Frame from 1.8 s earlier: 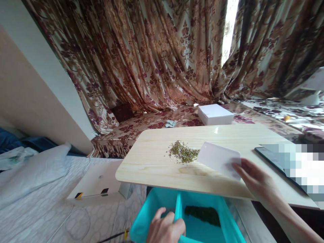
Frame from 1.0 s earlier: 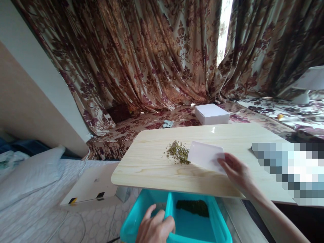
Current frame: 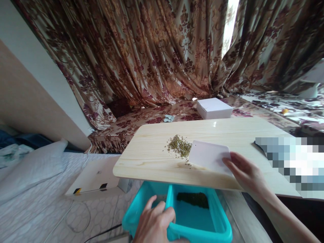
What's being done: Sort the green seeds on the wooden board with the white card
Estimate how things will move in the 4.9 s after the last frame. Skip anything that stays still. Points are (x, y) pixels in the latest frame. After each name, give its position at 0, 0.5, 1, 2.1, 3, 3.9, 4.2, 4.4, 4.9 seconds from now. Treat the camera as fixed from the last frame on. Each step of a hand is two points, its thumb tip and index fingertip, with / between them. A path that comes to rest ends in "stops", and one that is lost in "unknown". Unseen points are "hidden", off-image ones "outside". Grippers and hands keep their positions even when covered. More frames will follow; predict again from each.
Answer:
white plastic card: (210, 157) (211, 158) (209, 159) (210, 162) (208, 159) (204, 172) (210, 156) (207, 155) (203, 156)
left hand: (177, 240)/(171, 225) (176, 239)/(171, 225) (177, 238)/(170, 225) (179, 231)/(170, 223) (179, 242)/(169, 224) (174, 238)/(169, 223) (175, 236)/(169, 224) (179, 242)/(169, 225) outside/(169, 227)
right hand: (221, 158)/(222, 157) (223, 160)/(224, 158) (221, 161)/(222, 160) (224, 164)/(224, 160) (221, 161)/(221, 159) (217, 170)/(216, 168) (222, 159)/(223, 155) (217, 158)/(219, 156) (215, 158)/(216, 157)

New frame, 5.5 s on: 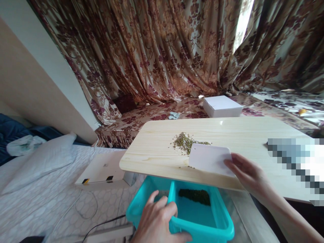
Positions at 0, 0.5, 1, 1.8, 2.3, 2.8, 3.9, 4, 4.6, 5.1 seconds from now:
white plastic card: (211, 159) (209, 161) (204, 161) (202, 167) (227, 155) (221, 151) (219, 153) (219, 153) (215, 151) (218, 156)
turquoise two-compartment bin: (176, 207) (176, 207) (173, 207) (170, 208) (184, 212) (182, 210) (181, 210) (180, 209) (179, 209) (178, 209)
left hand: (184, 238)/(175, 222) (185, 239)/(175, 222) (182, 238)/(172, 222) (177, 234)/(168, 222) outside/(180, 227) outside/(179, 226) (187, 242)/(178, 224) (187, 242)/(178, 224) (185, 241)/(177, 225) (185, 242)/(176, 226)
right hand: (224, 161)/(223, 159) (222, 163)/(221, 162) (217, 164)/(218, 161) (214, 173)/(216, 171) (240, 162)/(240, 158) (235, 155)/(233, 154) (232, 156)/(231, 155) (231, 156)/(231, 155) (229, 153)/(228, 152) (231, 159)/(231, 156)

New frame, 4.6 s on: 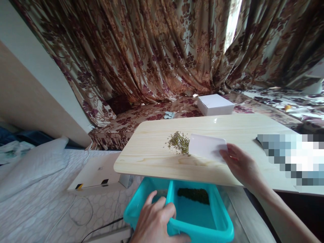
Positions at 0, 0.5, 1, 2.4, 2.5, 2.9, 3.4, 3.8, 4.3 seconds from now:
white plastic card: (208, 148) (211, 153) (210, 156) (209, 155) (208, 157) (203, 155) (218, 169) (226, 147) hidden
turquoise two-compartment bin: (175, 208) (173, 208) (172, 208) (169, 205) (170, 206) (169, 206) (176, 208) (200, 215) (201, 215)
left hand: (181, 238)/(173, 224) (181, 239)/(171, 224) (180, 240)/(170, 225) (178, 239)/(168, 221) (179, 239)/(168, 221) (178, 238)/(168, 221) outside/(172, 224) (197, 228)/(200, 230) (197, 225)/(199, 232)
right hand: (220, 150)/(220, 149) (223, 156)/(222, 153) (223, 158)/(224, 157) (221, 158)/(223, 156) (220, 159)/(222, 158) (214, 157)/(216, 157) (236, 173)/(236, 165) (240, 150)/(241, 149) unknown

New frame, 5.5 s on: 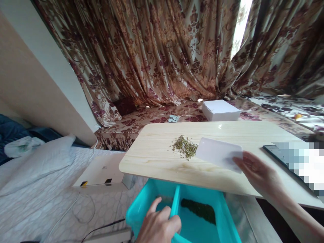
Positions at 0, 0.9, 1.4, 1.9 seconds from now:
white plastic card: (219, 154) (209, 154) (211, 154) (212, 156)
turquoise two-compartment bin: (179, 214) (173, 210) stops
left hand: (175, 231)/(175, 232) (177, 237)/(168, 227) (178, 241)/(170, 226) outside/(170, 228)
right hand: (233, 158)/(234, 157) (222, 155)/(220, 154) (224, 158)/(224, 158) (227, 159)/(226, 158)

